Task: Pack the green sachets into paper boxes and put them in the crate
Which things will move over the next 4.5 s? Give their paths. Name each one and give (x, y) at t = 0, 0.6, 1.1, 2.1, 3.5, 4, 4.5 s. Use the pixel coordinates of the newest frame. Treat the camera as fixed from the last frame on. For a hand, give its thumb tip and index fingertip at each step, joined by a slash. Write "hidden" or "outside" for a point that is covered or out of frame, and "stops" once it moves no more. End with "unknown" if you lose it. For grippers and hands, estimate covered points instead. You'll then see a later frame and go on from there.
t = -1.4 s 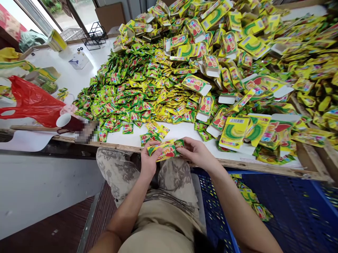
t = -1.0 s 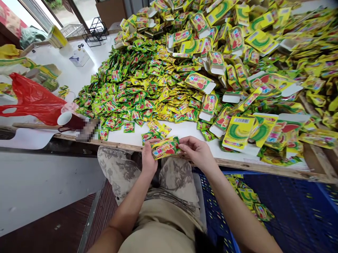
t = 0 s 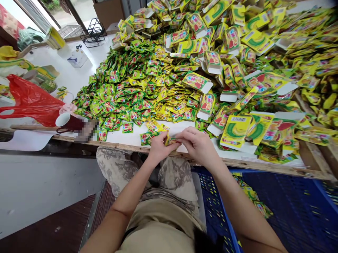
left hand: (179, 144)/(175, 136) (183, 144)/(180, 134) (175, 129)/(183, 132) (179, 134)/(176, 132) (176, 138)/(177, 136) (175, 138)/(176, 136) (174, 138)/(172, 136)
right hand: (180, 138)/(175, 139) (184, 136)/(181, 137) (188, 129)/(183, 128) (179, 133)/(174, 127) (183, 138)/(176, 133) (181, 141)/(176, 134) (180, 141)/(179, 133)

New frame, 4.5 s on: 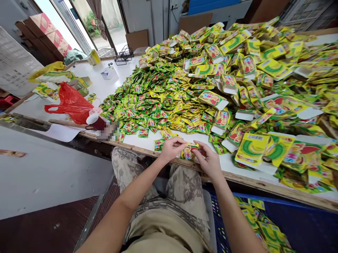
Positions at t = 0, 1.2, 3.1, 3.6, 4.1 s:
yellow-green watermelon paper box: (187, 152) (188, 151) (269, 223) hidden hidden
left hand: (188, 146)/(186, 144) (190, 148)/(186, 143) (183, 139)/(181, 136) (174, 143)/(175, 143) (169, 143)/(170, 143)
right hand: (194, 150)/(193, 142) (193, 151)/(193, 143) (266, 211)/(267, 208) (216, 165)/(210, 160) (198, 148)/(193, 147)

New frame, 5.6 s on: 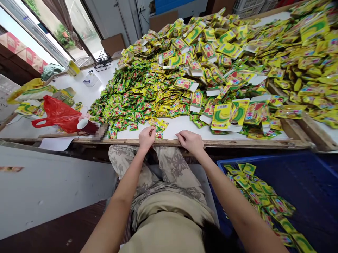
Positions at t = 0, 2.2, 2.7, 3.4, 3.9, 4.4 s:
small green sachet: hidden hidden hidden hidden (199, 121) (185, 121)
left hand: (155, 129)/(156, 129) (144, 132)/(147, 127) (143, 131)/(147, 127) (154, 144)/(157, 142) (163, 141)/(164, 143) (165, 125)/(160, 122)
right hand: (177, 134)/(179, 137) (208, 148)/(204, 142) (215, 145)/(211, 143) (246, 150)/(251, 151) (203, 127)/(200, 123) (188, 122)/(189, 121)

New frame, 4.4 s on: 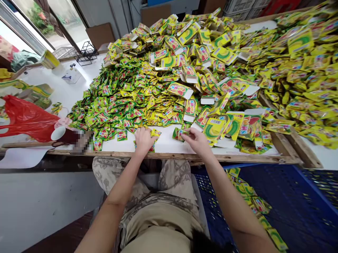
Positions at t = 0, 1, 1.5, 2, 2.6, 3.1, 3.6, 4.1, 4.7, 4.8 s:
yellow-green watermelon paper box: (213, 129) (213, 129) (213, 131) (183, 140) (172, 144) (171, 142) (168, 138) stops
small green sachet: (178, 134) (166, 141) hidden hidden hidden hidden hidden hidden hidden hidden
left hand: (157, 136)/(151, 133) (169, 144)/(169, 142) (172, 146)/(170, 138) (174, 144)/(184, 132) (175, 142)/(176, 144) (172, 142)/(172, 142) (167, 136)/(169, 135) (165, 135)/(167, 133) (168, 140)/(167, 135) (169, 141)/(168, 135)
right hand: (182, 136)/(182, 134) (169, 143)/(172, 141) (209, 130)/(211, 128) (189, 137)/(189, 136) (197, 129)/(199, 131) (180, 131)/(183, 133) (176, 130)/(180, 123) (175, 129)/(173, 128) (170, 138)/(171, 141) (173, 133)/(174, 136)

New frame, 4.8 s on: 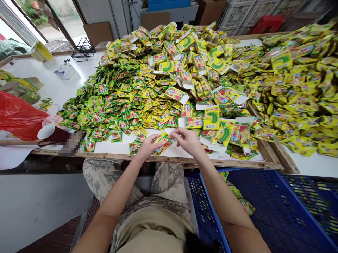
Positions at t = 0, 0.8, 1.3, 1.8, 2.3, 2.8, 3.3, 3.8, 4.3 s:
left hand: (165, 144)/(164, 138) (164, 143)/(161, 137) (162, 136)/(170, 138) (165, 137)/(163, 135) (165, 141)/(162, 139) (166, 138)/(164, 138) (169, 142)/(168, 139) (165, 144)/(163, 139) (163, 144)/(164, 140)
right hand: (169, 136)/(170, 139) (169, 134)/(167, 132) (167, 141)/(168, 139) (167, 139)/(167, 137) (167, 142)/(168, 135) (167, 145)/(172, 141) (167, 147)/(169, 141) (167, 143)/(168, 141) (165, 146)/(165, 142)

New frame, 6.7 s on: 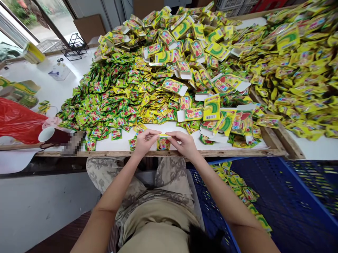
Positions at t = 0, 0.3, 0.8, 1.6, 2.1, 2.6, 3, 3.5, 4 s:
small yellow-green sachet: hidden hidden hidden (205, 138) (179, 139) (177, 137) (176, 142) (172, 138) (170, 142)
left hand: (160, 137)/(159, 134) (162, 139)/(160, 137) (161, 140)/(161, 137) (141, 145)/(136, 139) (146, 141)/(140, 135) (171, 134)/(170, 132) (176, 138)/(170, 128) (167, 137)/(164, 135) (166, 142)/(168, 138)
right hand: (170, 139)/(165, 135) (170, 139)/(166, 134) (168, 140)/(165, 137) (209, 141)/(210, 140) (184, 140)/(180, 138) (181, 136)/(179, 132) (179, 136)/(180, 130) (181, 135)/(183, 132) (167, 142)/(169, 140)

